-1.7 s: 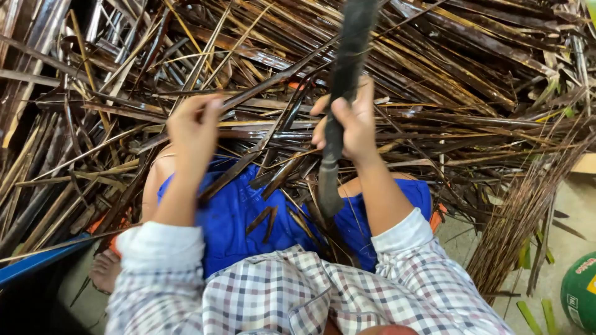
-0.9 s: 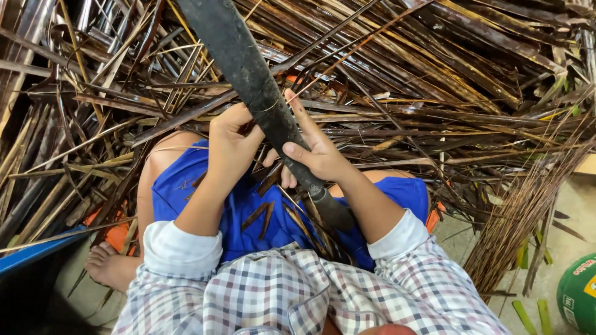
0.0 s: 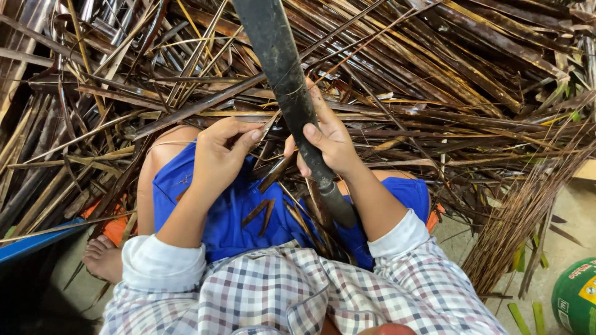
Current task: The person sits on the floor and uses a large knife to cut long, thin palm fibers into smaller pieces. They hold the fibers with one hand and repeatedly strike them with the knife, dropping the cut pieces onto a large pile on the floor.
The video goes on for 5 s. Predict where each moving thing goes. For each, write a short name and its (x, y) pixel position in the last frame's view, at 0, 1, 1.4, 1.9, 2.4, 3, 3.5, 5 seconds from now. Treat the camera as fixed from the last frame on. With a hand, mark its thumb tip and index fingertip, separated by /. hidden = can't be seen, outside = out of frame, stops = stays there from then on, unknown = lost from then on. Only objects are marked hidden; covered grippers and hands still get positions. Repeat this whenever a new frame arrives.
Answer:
large dark-bladed knife: (293, 100) (318, 100) (296, 104) (284, 106) (297, 108) (310, 107) (322, 105) (344, 100)
thin palm midrib: (268, 126) (282, 112) (277, 108) (267, 114) (276, 116) (277, 118) (271, 125) (237, 149)
left hand: (260, 131)/(261, 126) (277, 127)/(277, 114) (290, 103)/(296, 100) (286, 106)/(291, 100) (279, 113)/(279, 110) (269, 120)/(271, 118) (259, 127)/(262, 125) (196, 144)/(201, 142)
right hand: (304, 127)/(307, 78) (322, 115)/(331, 66) (304, 130)/(313, 78) (299, 134)/(293, 90) (306, 127)/(305, 81) (317, 122)/(320, 76) (328, 115)/(333, 69) (348, 95)/(366, 54)

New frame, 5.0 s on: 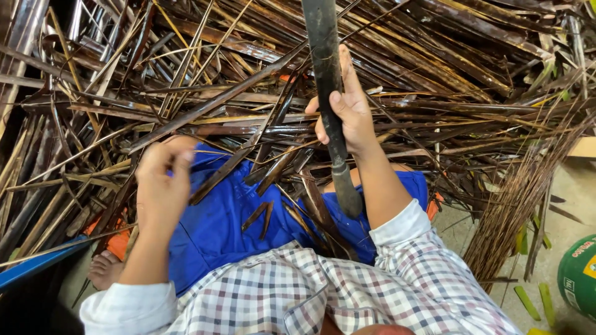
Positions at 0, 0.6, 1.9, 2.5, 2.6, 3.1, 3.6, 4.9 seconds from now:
large dark-bladed knife: (330, 98) (317, 80) (316, 101) (304, 105) (304, 106) (299, 113) (301, 113) (275, 118)
thin palm midrib: (228, 154) (121, 102) (330, 68) (316, 72) (316, 66) (273, 86) (272, 91) (250, 112)
left hand: (187, 152)/(192, 150) (69, 155)/(74, 111) (294, 94)/(288, 70) (296, 95)/(300, 110) (292, 91)/(297, 105) (278, 90)/(287, 95) (274, 97)/(272, 105) (253, 112)/(261, 109)
right hand: (332, 93)/(348, 50) (321, 101)/(311, 82) (322, 102)/(325, 60) (310, 114)/(310, 69) (310, 115)/(309, 69) (301, 117)/(292, 107) (304, 115)/(299, 110) (285, 127)/(273, 117)

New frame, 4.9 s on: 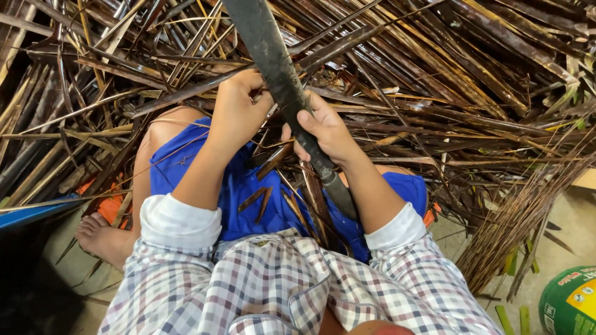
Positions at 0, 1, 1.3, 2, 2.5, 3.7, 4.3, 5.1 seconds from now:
large dark-bladed knife: (291, 100) (282, 100) (329, 98) (278, 94) (320, 119) (307, 176) (307, 176) (292, 150)
thin palm midrib: (265, 91) (260, 94) (273, 90) (257, 92) (248, 103) (477, 263) (492, 224) hidden
bunch of dark palm leaf scraps: hidden hidden hidden hidden hidden (175, 89) (150, 86) (216, 124)
left hand: (268, 92)/(277, 90) (261, 95)/(265, 97) (261, 96)/(267, 95) (255, 93)/(261, 94) (227, 108)/(232, 107) (191, 102)/(211, 97) (247, 121)/(248, 111) (294, 130)/(289, 119)
right hand: (299, 112)/(288, 99) (295, 116)/(284, 101) (331, 92)/(323, 78) (292, 115)/(282, 103) (319, 98)/(317, 95) (459, 276)/(464, 264) (462, 229)/(475, 218) (320, 87)/(317, 83)

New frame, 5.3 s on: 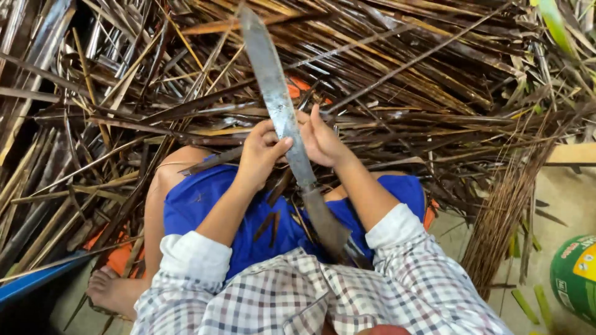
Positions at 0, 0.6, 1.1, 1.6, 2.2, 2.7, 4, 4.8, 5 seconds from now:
large dark-bladed knife: (291, 138) (317, 99) (331, 95) (326, 100) (351, 103) (349, 103) (349, 100) (348, 107) (352, 105)
bunch of dark palm leaf scraps: (223, 156) (268, 86) (292, 88) (170, 152) (238, 139) (200, 136) (169, 148) stops
left hand: (292, 138)/(285, 126) (273, 89)/(270, 86) (296, 94)/(298, 95) (189, 157)/(169, 162) (317, 135)/(327, 123) (222, 149)/(225, 149) (319, 133)/(312, 122) (290, 111)/(305, 90) (306, 121)/(321, 104)
right hand: (313, 104)/(279, 110) (314, 104)/(311, 94) (325, 94)/(326, 83) (319, 102)/(317, 77) (346, 91)/(350, 69) (348, 87)/(353, 67) (352, 85)/(357, 66) (349, 87)/(355, 69) (353, 87)/(360, 67)

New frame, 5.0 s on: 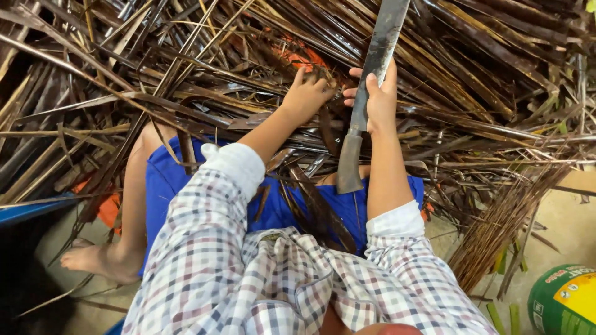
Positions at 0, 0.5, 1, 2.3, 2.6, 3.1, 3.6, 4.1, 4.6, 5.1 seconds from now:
large dark-bladed knife: (366, 93) (373, 94) (375, 92) (372, 85) (370, 84) (361, 91) (340, 101) (317, 107) stops
long brown palm leaflet: hidden hidden hidden hidden (331, 12) (313, 39) (309, 33) (348, 53) (351, 53) (329, 43)
left hand: (316, 102)/(335, 86) (248, 58)/(263, 45) (281, 96)/(290, 88) unknown
right hand: (371, 73)/(384, 52) (389, 71)/(406, 51) (389, 69)/(407, 50) (377, 65)/(399, 47) (373, 66)/(394, 44) (364, 73)/(371, 49) (340, 90)/(343, 61) (318, 102)/(321, 72) stops

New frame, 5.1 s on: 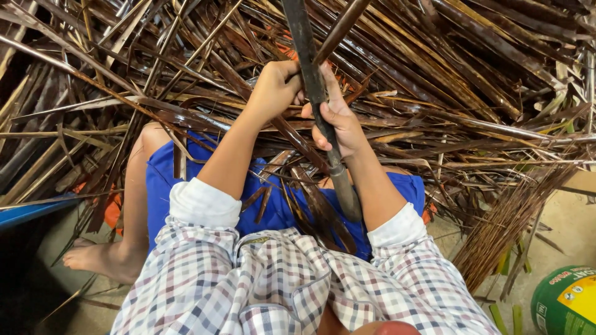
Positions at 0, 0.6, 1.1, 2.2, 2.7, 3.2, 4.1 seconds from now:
large dark-bladed knife: (319, 104) (319, 104) (325, 107) (347, 95) (364, 86) (374, 85) (320, 98)
long brown palm leaflet: (333, 39) (338, 39) (325, 61) (309, 81) (269, 71) (90, 113) (328, 52)
left hand: (300, 79)/(313, 85) (301, 83)/(315, 85) (300, 96)/(298, 108) (214, 142)/(217, 149) (61, 123)/(70, 127) (39, 125)/(35, 113) (294, 86)/(306, 67)
right hand: (323, 105)/(325, 67) (320, 104)/(328, 64) (322, 97)/(329, 60) (344, 72)/(361, 44) (369, 64)/(383, 42) (387, 62)/(389, 54) (324, 106)/(323, 66)

